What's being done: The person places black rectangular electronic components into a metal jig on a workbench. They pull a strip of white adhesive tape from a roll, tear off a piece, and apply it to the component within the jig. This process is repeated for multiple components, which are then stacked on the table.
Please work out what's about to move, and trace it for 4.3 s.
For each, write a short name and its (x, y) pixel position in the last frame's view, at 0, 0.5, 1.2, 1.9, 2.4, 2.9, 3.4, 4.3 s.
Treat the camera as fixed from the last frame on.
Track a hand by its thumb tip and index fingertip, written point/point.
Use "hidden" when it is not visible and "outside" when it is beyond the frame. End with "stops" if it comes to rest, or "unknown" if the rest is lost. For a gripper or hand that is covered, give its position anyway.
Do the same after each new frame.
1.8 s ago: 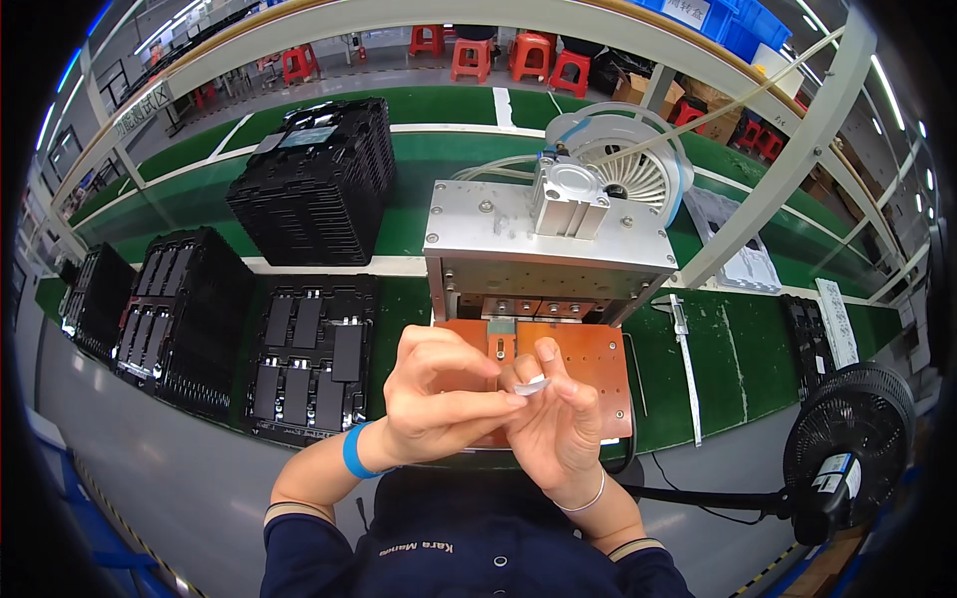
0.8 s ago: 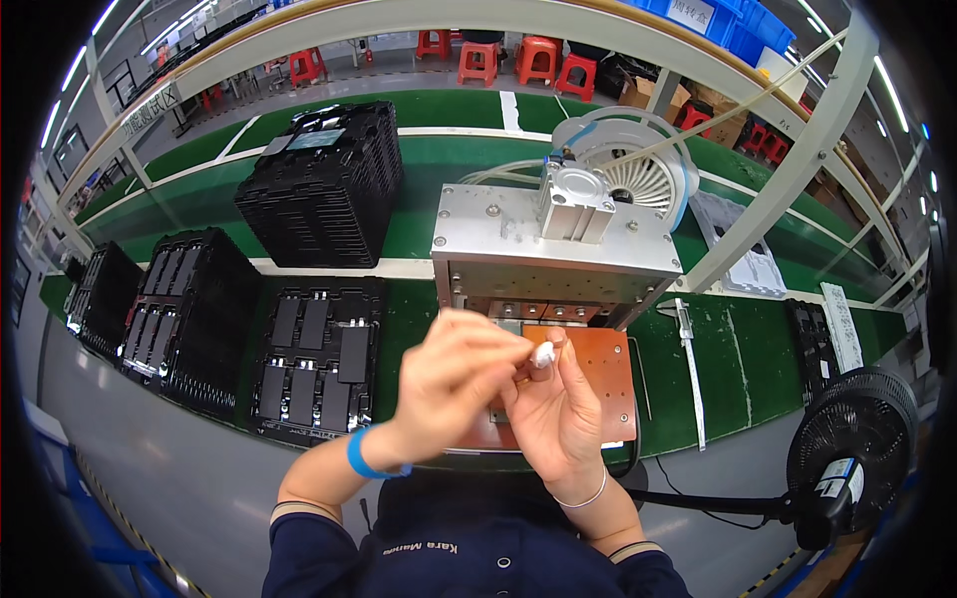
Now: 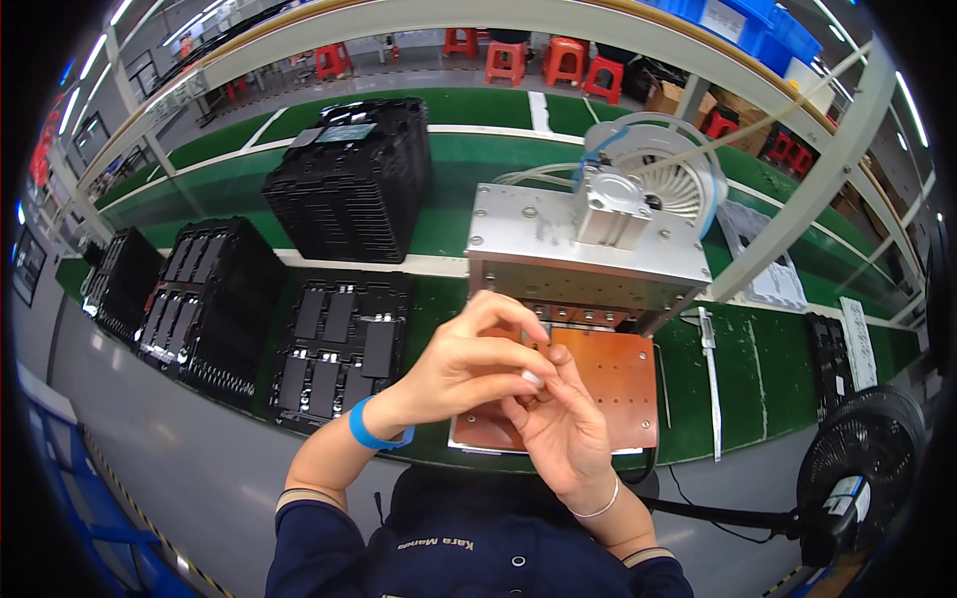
black rectangular battery cell: (377, 350) (377, 350) (375, 352) (588, 395) (563, 400) (568, 405) (568, 409) (562, 412)
left hand: (529, 389)/(544, 365) (449, 402)/(456, 353) (385, 339)/(364, 339) (586, 380)/(569, 383) (527, 456)/(545, 404) (525, 483)/(557, 426) (525, 488)/(556, 434) (517, 490)/(551, 431)
right hand: (559, 377)/(559, 351) (558, 437)/(607, 394) (641, 375)/(639, 371) (578, 442)/(615, 386) (568, 446)/(581, 411) (582, 384)/(572, 358) (581, 385)/(572, 352) (574, 428)/(576, 385)

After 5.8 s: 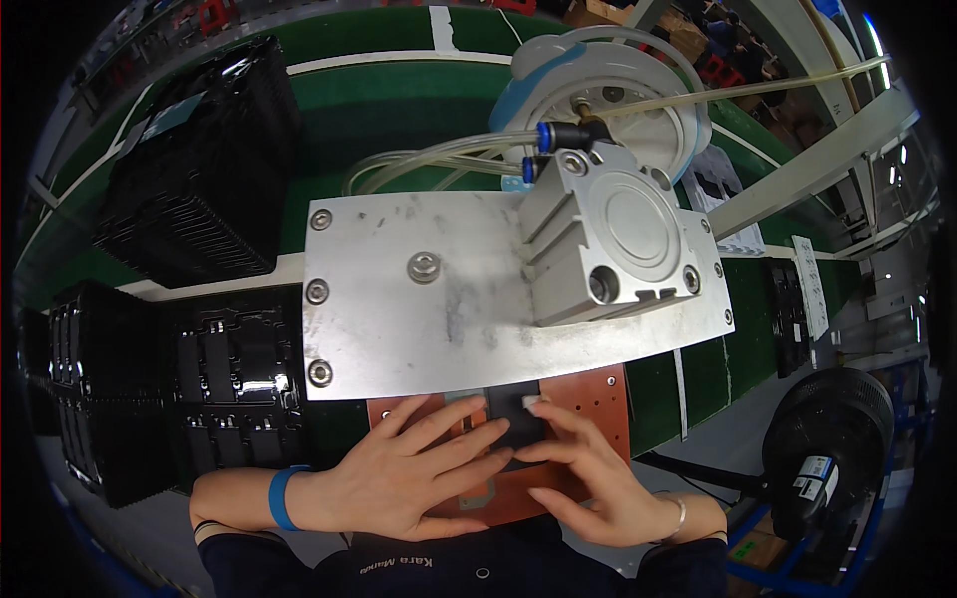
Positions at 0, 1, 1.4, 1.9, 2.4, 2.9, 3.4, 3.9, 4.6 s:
black rectangular battery cell: (517, 419) (262, 369) (271, 375) (260, 351) (260, 345) (248, 371) (248, 371) (248, 371) hidden
black rectangular battery cell: (230, 446) (230, 446) (230, 446) (230, 446) (230, 446) (230, 446) hidden hidden (530, 455)
black rectangular battery cell: (188, 366) (188, 366) (188, 366) (188, 366) (188, 366) (199, 362) (210, 357) (220, 353) (265, 363)
left hand: (482, 530)/(496, 460) (253, 365)/(246, 339) (306, 391)/(248, 336) (272, 355)/(234, 330) (278, 356)/(258, 322) (235, 341)/(207, 334) (237, 339)/(217, 339) (221, 332)/(203, 358) (271, 349)/(242, 362)
right hand: (537, 488)/(525, 452) (442, 538)/(426, 523) (353, 497)/(333, 480) (352, 484)/(330, 468) (340, 451)/(311, 423) (278, 433)/(271, 421) (259, 463)/(254, 450) (249, 460)/(247, 447) (571, 462)/(546, 447)

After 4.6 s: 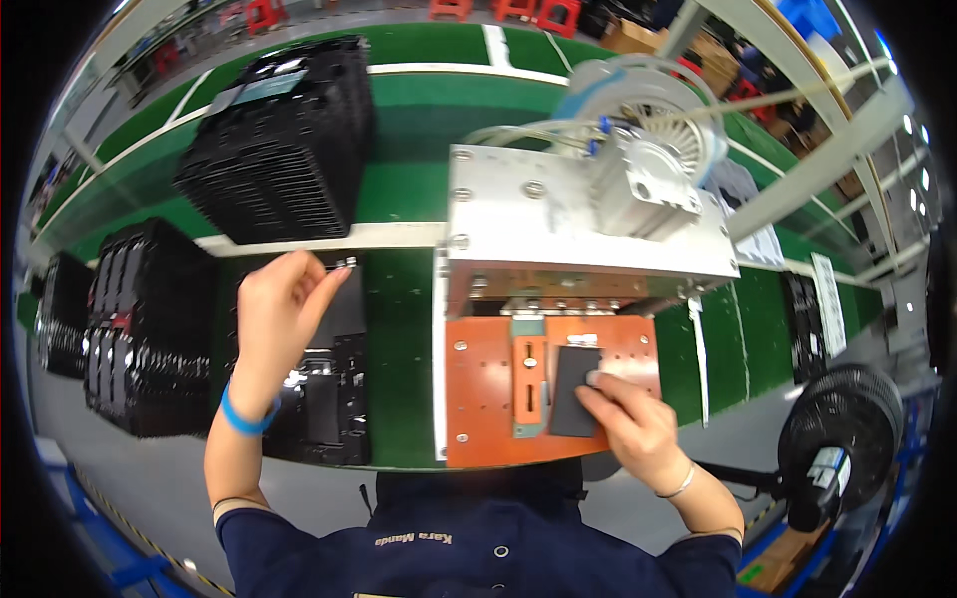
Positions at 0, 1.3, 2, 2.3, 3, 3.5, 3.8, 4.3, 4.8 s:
black rectangular battery cell: (576, 392) (570, 381) (569, 383) (567, 378) (566, 359) (567, 352) (565, 370) (254, 306) (244, 317)
left hand: (354, 287)/(322, 297) (536, 488)/(557, 424) (532, 491)/(552, 430) (530, 496)/(551, 428) (534, 475)/(548, 404) (535, 460)/(554, 404) (530, 419)/(527, 387) (256, 307)/(254, 294) (320, 367)/(293, 320)
right hand: (608, 409)/(589, 389) (578, 373)/(568, 341) (573, 382)/(559, 347) (571, 448)/(574, 405) (570, 420)/(572, 380) (604, 408)/(605, 355) (587, 393)/(607, 361) (385, 347)/(357, 325) (350, 317)/(342, 297)

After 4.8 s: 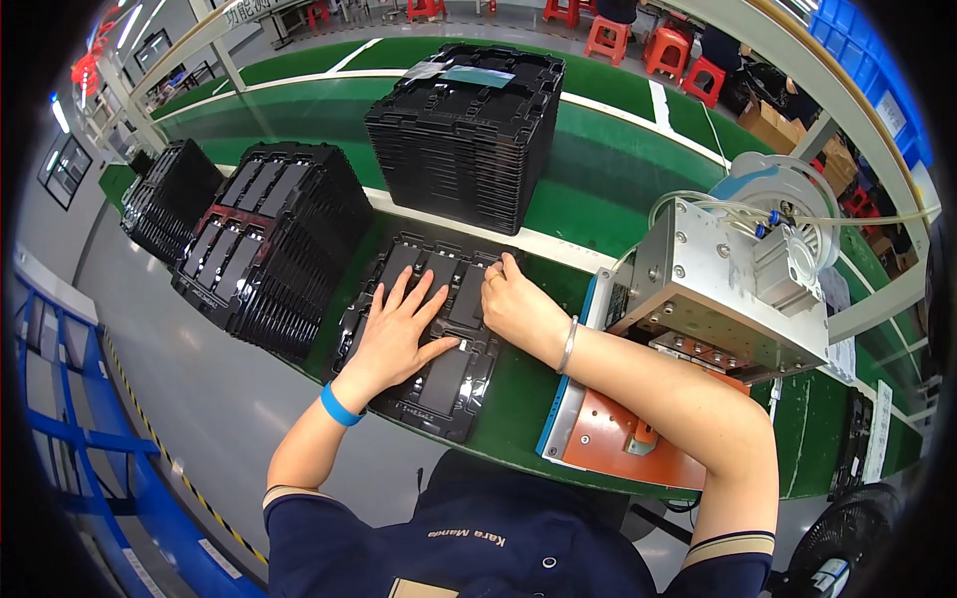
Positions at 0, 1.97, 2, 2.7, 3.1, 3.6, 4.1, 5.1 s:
black rectangular battery cell: (498, 292) (673, 415) (673, 410) (672, 409) (667, 425) (670, 420) (685, 399) (440, 378)
left hand: (452, 341)/(443, 290) (611, 503)/(653, 441) (612, 500)/(654, 437) (623, 488)/(651, 433) (618, 492)/(646, 437) (624, 483)/(648, 433) (633, 457)/(660, 421) (437, 376)/(435, 376)
right hand: (499, 307)/(497, 287) (658, 476)/(671, 441) (660, 468)/(673, 435) (662, 458)/(676, 425) (663, 455)/(678, 424) (665, 450)/(676, 421) (692, 420)/(714, 384) (551, 409)/(539, 368)

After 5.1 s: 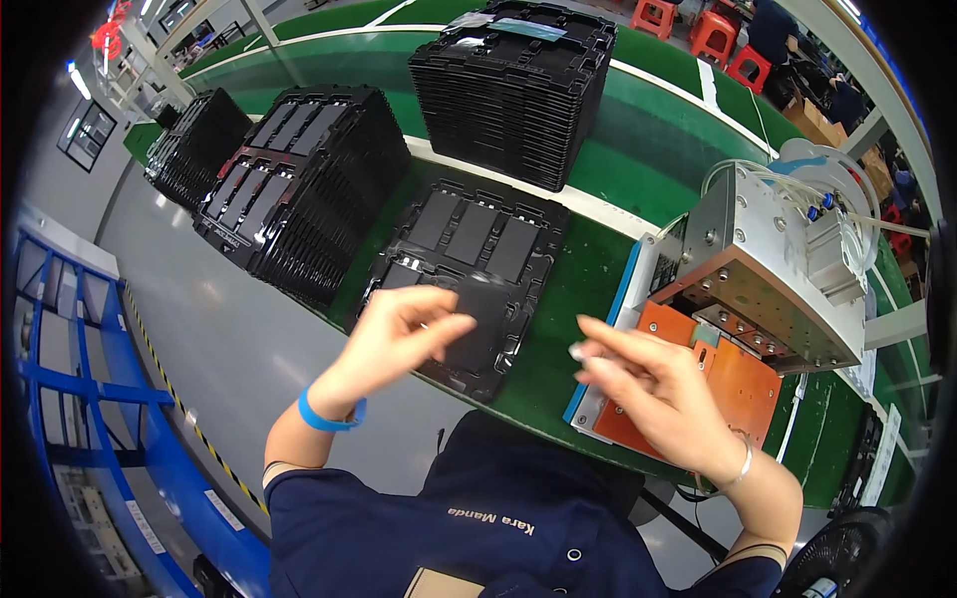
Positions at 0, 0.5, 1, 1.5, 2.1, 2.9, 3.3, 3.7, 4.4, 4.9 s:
black rectangular battery cell: (476, 329) (467, 333) (434, 308) stops
black rectangular battery cell: hidden hidden (473, 343) (576, 379) (706, 417) (700, 420) (703, 413) (708, 381) (707, 391) (704, 404)
black rectangular battery cell: (396, 281) (396, 281) (401, 283) (398, 286) (523, 259) stops
left hand: (472, 327)/(469, 327) (456, 326)/(449, 336) (415, 301)/(387, 293) (403, 302)/(372, 301) (524, 268)/(497, 280) (629, 498)/(677, 443) (637, 489)/(681, 434) (644, 462)/(686, 403) (651, 458)/(682, 413) (689, 418)/(691, 386)
right hand: (592, 372)/(582, 328) (493, 355)/(523, 286) (488, 329)/(494, 321) (514, 346)/(505, 327) (722, 438)/(720, 407) (711, 413)/(716, 379) (698, 443)/(721, 405) (692, 433)/(712, 402) (723, 438)/(738, 397) (709, 427)/(734, 406)

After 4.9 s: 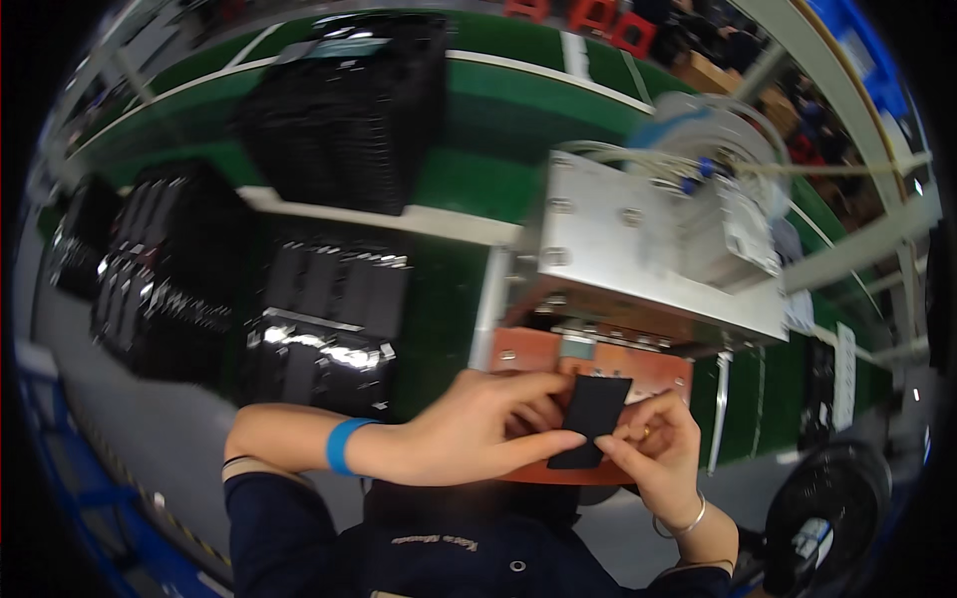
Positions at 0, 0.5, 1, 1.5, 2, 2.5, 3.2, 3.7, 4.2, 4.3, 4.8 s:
black rectangular battery cell: (589, 422) (262, 357) stops
black rectangular battery cell: (380, 296) (380, 296) (382, 297) (596, 428) (596, 433) (596, 429) (595, 426) (596, 390) (593, 403) (594, 403) (607, 391)
left hand: (566, 448)/(566, 409) (252, 357)/(243, 333) (266, 376)/(264, 350) (392, 462)/(396, 413) (543, 514)/(578, 459) (549, 506)/(576, 453) (544, 508)/(575, 454) (546, 484)/(578, 421) (548, 484)/(576, 427) (549, 482)/(576, 427) (557, 450)/(588, 413)
right hand: (602, 443)/(628, 415) (404, 319)/(379, 299) (404, 333)/(389, 309) (625, 447)/(612, 424) (611, 415)/(604, 383) (612, 411)/(608, 384) (601, 448)/(610, 408) (592, 448)/(606, 411) (592, 447)/(604, 413) (592, 447)/(603, 413) (623, 410)/(643, 375)

